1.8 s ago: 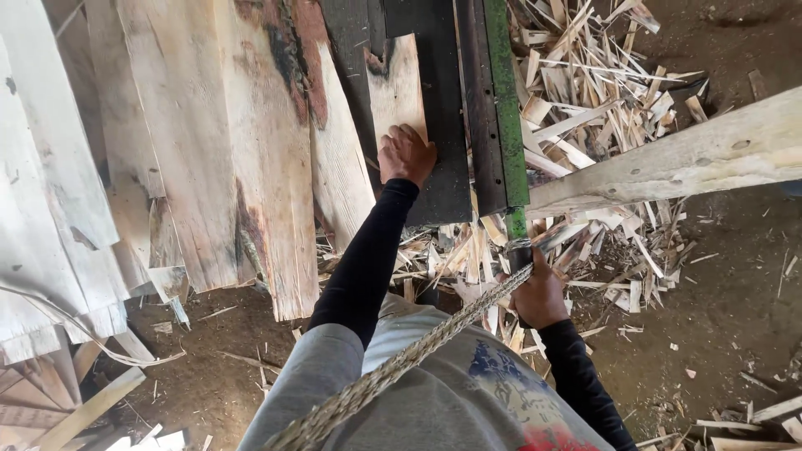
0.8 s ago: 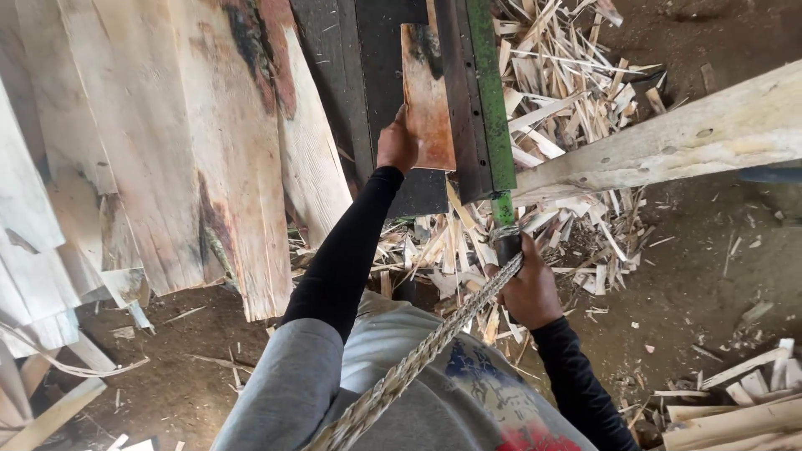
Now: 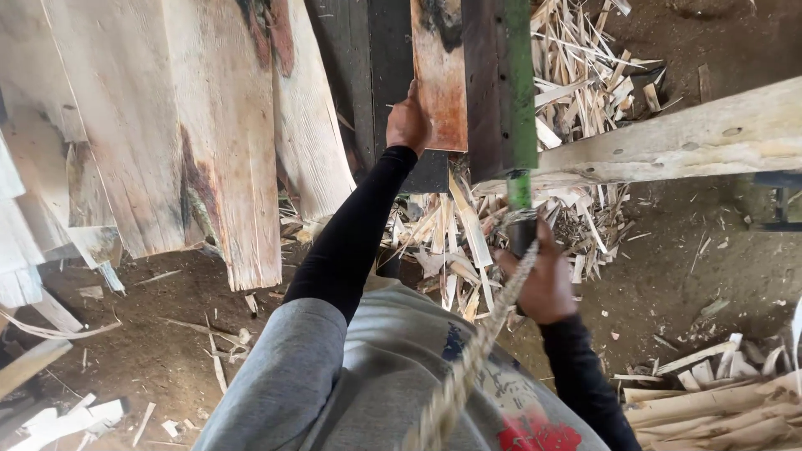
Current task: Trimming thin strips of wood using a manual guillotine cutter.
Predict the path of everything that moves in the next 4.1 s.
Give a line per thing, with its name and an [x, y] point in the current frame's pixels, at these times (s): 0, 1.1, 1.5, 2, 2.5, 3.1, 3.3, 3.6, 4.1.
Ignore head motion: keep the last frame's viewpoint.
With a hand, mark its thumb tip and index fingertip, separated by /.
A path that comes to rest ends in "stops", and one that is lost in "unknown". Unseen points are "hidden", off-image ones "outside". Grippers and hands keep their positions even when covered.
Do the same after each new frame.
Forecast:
green guillotine blade lever: [511, 94] [491, 92] [470, 93] [480, 87] [389, 73] [401, 122] [423, 146] [466, 146] [487, 147]
short reddish veneer piece: [440, 75] [388, 102] [388, 98] [377, 118] hidden hidden hidden hidden hidden
long veneer strip with bark patches: [228, 119] [228, 119] [228, 119] [228, 119] [228, 119] [228, 119] [228, 119] [201, 54] [210, 59]
left hand: [420, 112]/[410, 78] [348, 86]/[359, 83] [362, 82]/[360, 65] [352, 151]/[349, 146] outside [275, 210]/[240, 189] [254, 208]/[201, 199] [232, 221]/[193, 221] [238, 209]/[180, 204]
right hand: [500, 252]/[514, 226] [497, 260]/[517, 232] [487, 237]/[481, 236] [486, 246]/[499, 231] [475, 236]/[488, 231] [470, 242]/[485, 234] [472, 244]/[484, 234] stops

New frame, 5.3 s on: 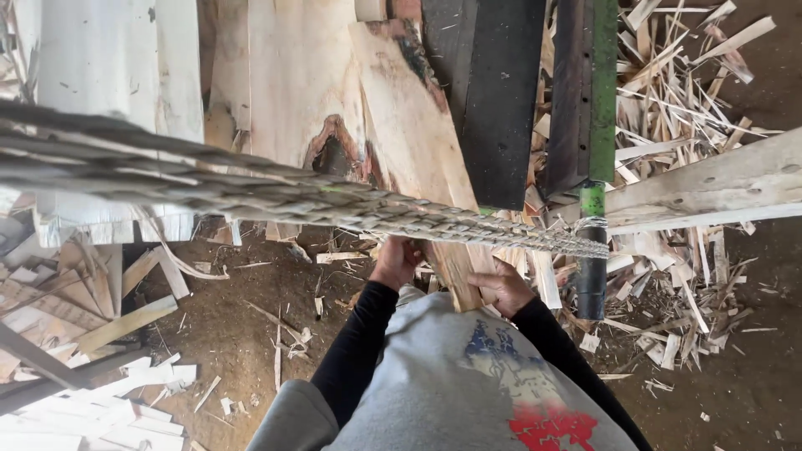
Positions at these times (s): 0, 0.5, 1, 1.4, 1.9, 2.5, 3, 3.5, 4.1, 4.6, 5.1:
green guillotine blade lever: [595, 106] [595, 106] [595, 106] [595, 106] [595, 106] [595, 106] [595, 106] [595, 106] [595, 106] [595, 106] [571, 87]
long veneer strip with bark patches: [416, 144] [417, 136] [425, 123] [439, 121] [460, 157] [469, 152] [470, 152] [461, 147] [479, 139] [493, 135] [507, 107]
left hand: [412, 229]/[424, 229] [400, 190]/[410, 195] [408, 137]/[394, 129] [422, 133]/[414, 124] [454, 207]/[448, 197] [452, 212]/[452, 200] [458, 242]/[458, 245] [449, 180]/[450, 176] [460, 189]/[460, 184] [478, 217]/[464, 208] [495, 173]/[487, 172]
right hand: [471, 279]/[472, 258] [482, 288]/[480, 267] [488, 287]/[488, 273] [486, 286]/[487, 274] [484, 281]/[489, 262] [487, 277]/[483, 263] [493, 270]/[492, 256] [483, 299]/[477, 289] [479, 306]/[473, 284] [568, 250]/[546, 233] [556, 273]/[568, 243]

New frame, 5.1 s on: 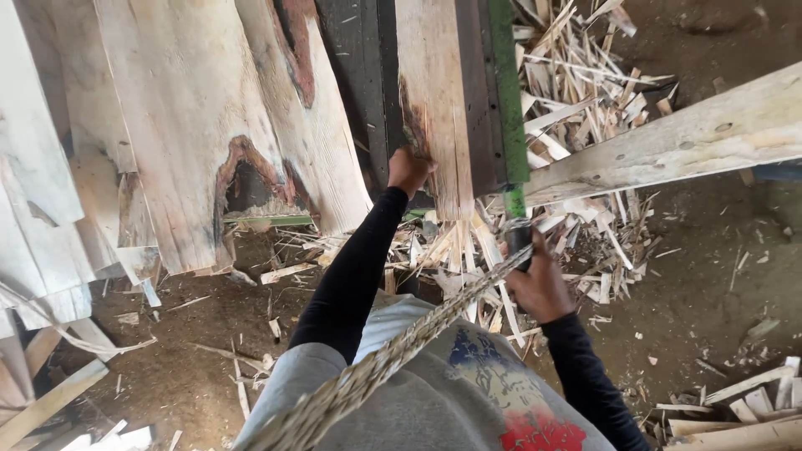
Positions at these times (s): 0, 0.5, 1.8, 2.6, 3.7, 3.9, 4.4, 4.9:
green guillotine blade lever: [501, 100] [499, 102] [511, 98] [526, 90] [514, 86] [514, 83] [507, 85] [500, 94]
long veneer strip with bark patches: [434, 88] [435, 102] [409, 57] [332, 81] [432, 88] [443, 95] [439, 93] [436, 97]
left hand: [432, 163]/[423, 163] [434, 157]/[425, 163] [414, 155]/[405, 144] [345, 185]/[351, 181] [422, 179]/[411, 141] [422, 192]/[413, 155] [427, 180]/[413, 142] [422, 174]/[409, 138]
right hand: [507, 269]/[515, 235] [506, 256]/[524, 225] [524, 273]/[520, 266] [524, 276]/[519, 255] [509, 275]/[520, 240] [507, 270]/[520, 231] [502, 265]/[527, 220] [500, 264]/[524, 223]

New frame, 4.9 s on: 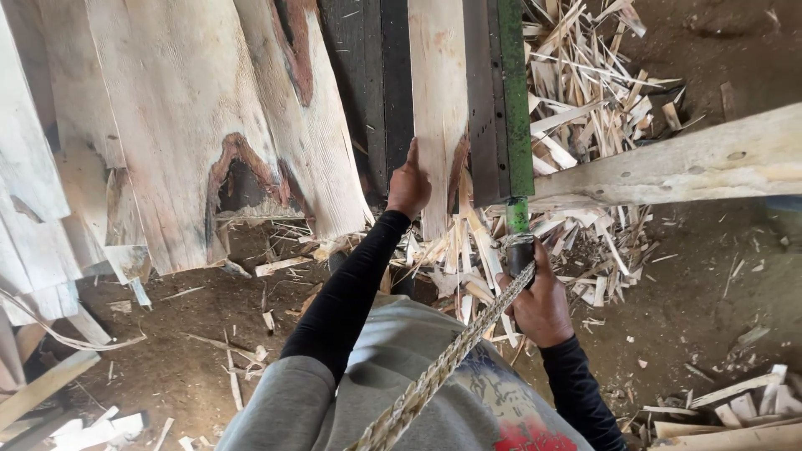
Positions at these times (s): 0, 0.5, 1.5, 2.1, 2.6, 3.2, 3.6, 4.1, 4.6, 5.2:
green guillotine blade lever: [510, 106] [495, 107] [481, 115] [502, 112] [502, 120] [503, 116] [521, 118] [490, 117] [494, 47] [503, 135]
long veneer strip with bark patches: [440, 94] [437, 87] [434, 95] [416, 93] [362, 79] [311, 144] [319, 138] [302, 142] [258, 188] hidden
left hand: [423, 173]/[410, 136] [422, 169]/[412, 128] [431, 160]/[414, 124] [425, 179]/[411, 154] [398, 125]/[395, 118] [390, 149]/[391, 150] [397, 150]/[397, 149] [377, 159]/[379, 157] [320, 237]/[322, 226] [335, 212]/[320, 195]
right hand: [501, 276]/[528, 234] [488, 282]/[513, 242] [464, 281]/[484, 252] [492, 281]/[517, 250] [495, 282]/[516, 257] [501, 280]/[524, 251] [527, 268]/[530, 247] [488, 276]/[497, 256] [487, 267]/[500, 257] [507, 289]/[513, 259]

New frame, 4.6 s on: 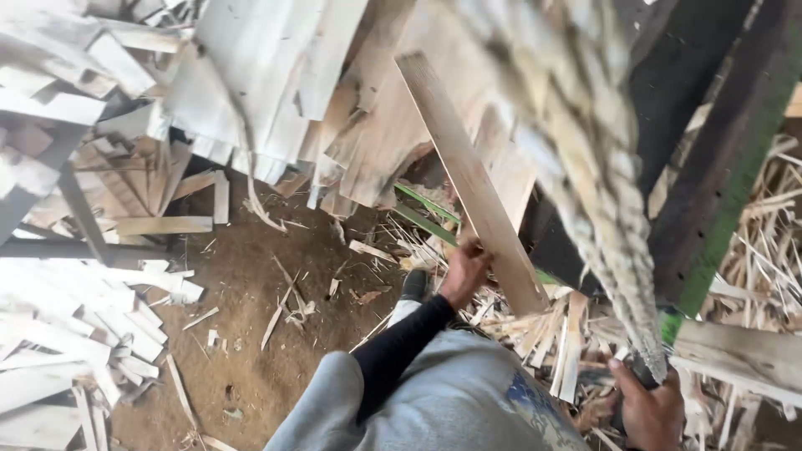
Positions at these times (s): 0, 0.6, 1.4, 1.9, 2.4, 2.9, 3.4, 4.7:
green guillotine blade lever: [733, 188] [755, 274] [765, 222] stops
veneer offcut with bark tip: hidden hidden [648, 242] [625, 225] [625, 209] outside [769, 148] hidden
thin pointed veneer offcut: hidden hidden hidden hidden hidden hidden [668, 103] [593, 113]
left hand: [489, 243]/[491, 238] [511, 233]/[508, 215] [565, 244]/[560, 215] [571, 248]/[564, 217] [572, 247]/[565, 212] [585, 247]/[577, 212] [548, 224]/[539, 197] [565, 213]/[545, 201]
right hand: [620, 362]/[635, 363] [643, 389]/[656, 370] [544, 334]/[564, 335] [561, 281]/[568, 286] [561, 279]/[563, 285] [694, 288]/[706, 295] [733, 180]/[733, 198] [707, 376]/[706, 362]

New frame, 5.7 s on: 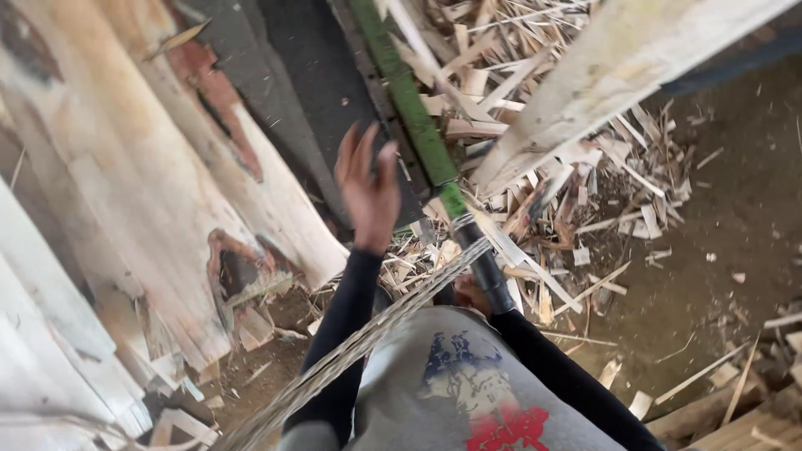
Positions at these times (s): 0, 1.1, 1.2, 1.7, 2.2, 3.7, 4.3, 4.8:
wide notched veneer sheet: [157, 157] [157, 157] [157, 157] [167, 160] [160, 167] [216, 179] [337, 149] [347, 137]
left hand: [389, 153]/[376, 135] [287, 289]/[303, 291] [296, 274]/[305, 271] [323, 277]/[326, 268] [227, 327]/[190, 335] [256, 317]/[271, 308] [340, 310]/[350, 300] [366, 322]/[374, 313]
right hand: [459, 286]/[459, 291] [455, 296]/[456, 296] [459, 292]/[460, 293] [425, 266]/[421, 262] [364, 227]/[372, 205] [396, 270]/[419, 264] [513, 270]/[507, 266] [539, 268]/[539, 274]

